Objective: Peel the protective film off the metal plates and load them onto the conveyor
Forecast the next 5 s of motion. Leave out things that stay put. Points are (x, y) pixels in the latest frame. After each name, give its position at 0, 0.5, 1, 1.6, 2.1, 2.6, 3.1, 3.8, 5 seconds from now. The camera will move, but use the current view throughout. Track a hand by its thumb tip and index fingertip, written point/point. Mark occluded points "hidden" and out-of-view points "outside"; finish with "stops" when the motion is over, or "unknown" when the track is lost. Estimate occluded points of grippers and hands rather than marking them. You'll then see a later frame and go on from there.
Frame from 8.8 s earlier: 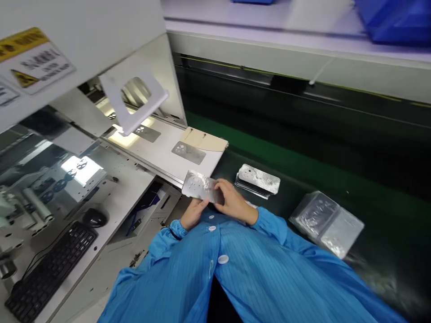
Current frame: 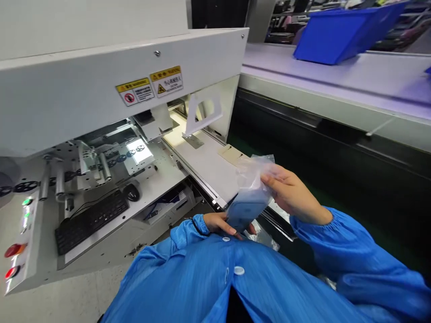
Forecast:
stack of metal plates: (245, 210) (247, 210) (281, 226) (313, 267) (300, 246) (230, 216) (181, 196) (184, 190) (225, 197)
clear plastic wrapper: (255, 179) (317, 177) outside outside hidden hidden hidden hidden hidden
metal plate with camera holes: hidden hidden hidden hidden hidden (243, 199) (215, 163) (213, 156) (220, 150)
left hand: (235, 236)/(255, 227) (247, 224)/(261, 232) (278, 243)/(290, 249) (308, 278)/(318, 290) (304, 253)/(306, 253) unknown
right hand: (261, 177)/(255, 173) (317, 156)/(318, 154) outside outside outside (256, 203)/(247, 200) (214, 176)/(214, 170) (207, 170)/(213, 163) (242, 198)/(233, 194)

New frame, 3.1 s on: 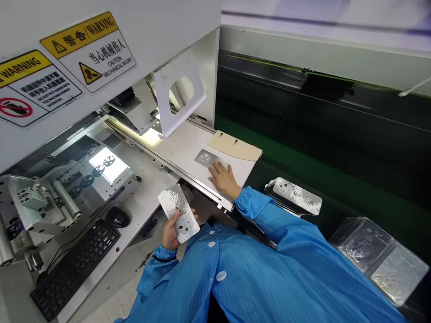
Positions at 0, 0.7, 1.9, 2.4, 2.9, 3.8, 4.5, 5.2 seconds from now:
stack of metal plates: (178, 213) (180, 205) (232, 205) (229, 209) (247, 203) (239, 208) (236, 211) (227, 212)
metal plate with camera holes: (209, 161) (204, 150) (201, 138) stops
metal plate with camera holes: hidden hidden (242, 207) (267, 211) (264, 221) (242, 205) (237, 202) (237, 198)
left hand: (181, 210)/(187, 207) (182, 203)/(189, 202) (226, 199)/(229, 197) (226, 201)/(233, 204) (248, 207)/(251, 208) (254, 220)/(237, 187) (240, 217)/(236, 201) (231, 212)/(227, 198)
right hand: (210, 175)/(209, 166) (201, 169)/(205, 157) (254, 205)/(243, 203) (288, 215)/(278, 212) (285, 222)/(271, 218) (256, 217)/(245, 206) (246, 213)/(248, 199) (250, 205)/(243, 199)

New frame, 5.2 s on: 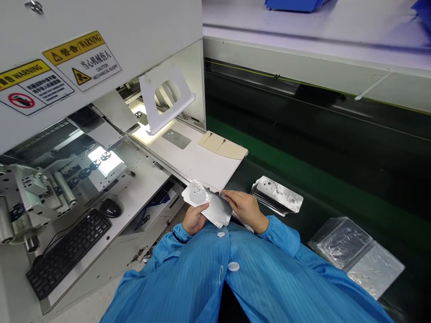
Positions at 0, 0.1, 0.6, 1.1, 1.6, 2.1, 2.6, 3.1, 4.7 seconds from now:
stack of metal plates: (207, 203) (203, 203) (191, 201) (190, 198) (191, 199) (190, 199) (191, 199) (190, 198) (211, 189)
metal plate with camera holes: (216, 190) (218, 183) (208, 158) (230, 151) (227, 156) (222, 156) (212, 157) (206, 156) (206, 151)
left hand: (209, 202)/(209, 191) (206, 202)/(206, 190) (192, 201)/(193, 188) (191, 198)/(193, 187) (192, 199)/(195, 187) (191, 199)/(193, 187) (191, 199)/(194, 187) (190, 198)/(192, 186) (225, 198)/(228, 191)
right hand: (226, 196)/(221, 192) (228, 190)/(224, 186) (213, 164)/(208, 159) (245, 166)/(238, 158) (241, 169)/(233, 161) (235, 169)/(227, 161) (213, 169)/(209, 162) (200, 177)/(204, 165) (225, 206)/(222, 193)

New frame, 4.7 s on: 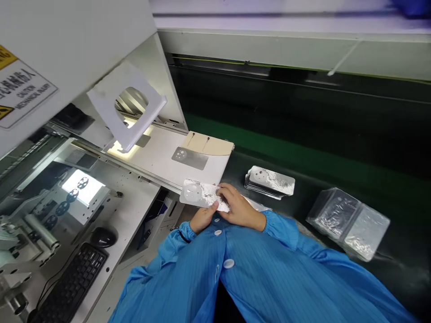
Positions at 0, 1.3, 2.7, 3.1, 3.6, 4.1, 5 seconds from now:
stack of metal plates: (204, 195) (242, 205) (241, 204) (241, 203) (243, 204) (253, 209) (253, 203)
left hand: (220, 201)/(222, 192) (241, 227)/(239, 215) (235, 227)/(233, 216) (235, 225)/(233, 216) (236, 226)/(233, 216) (237, 223)/(231, 209) (226, 228)/(242, 204)
right hand: (221, 209)/(216, 196) (247, 222)/(248, 201) (250, 217)/(249, 199) (250, 218)/(251, 201) (248, 212)/(251, 201) (257, 212)/(259, 208) (278, 192)/(272, 190)

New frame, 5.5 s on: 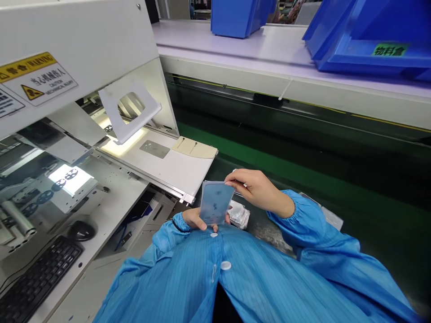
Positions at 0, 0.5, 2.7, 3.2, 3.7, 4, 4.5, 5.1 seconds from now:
stack of metal plates: (215, 203) (210, 206) (284, 224) (268, 224) (277, 225) (264, 218) (204, 213) (175, 197)
clear plastic film: (220, 190) (215, 193) (305, 293) (318, 299) (338, 309) hidden hidden hidden
left hand: (204, 230)/(229, 213) (216, 220)/(229, 204) (283, 235)/(286, 230) (262, 229)/(272, 224) (275, 236)/(282, 234) (263, 225)/(272, 236) (206, 209)/(219, 218) (175, 191)/(178, 181)
right hand: (229, 181)/(225, 185) (224, 187)/(218, 193) (315, 287)/(322, 296) unknown

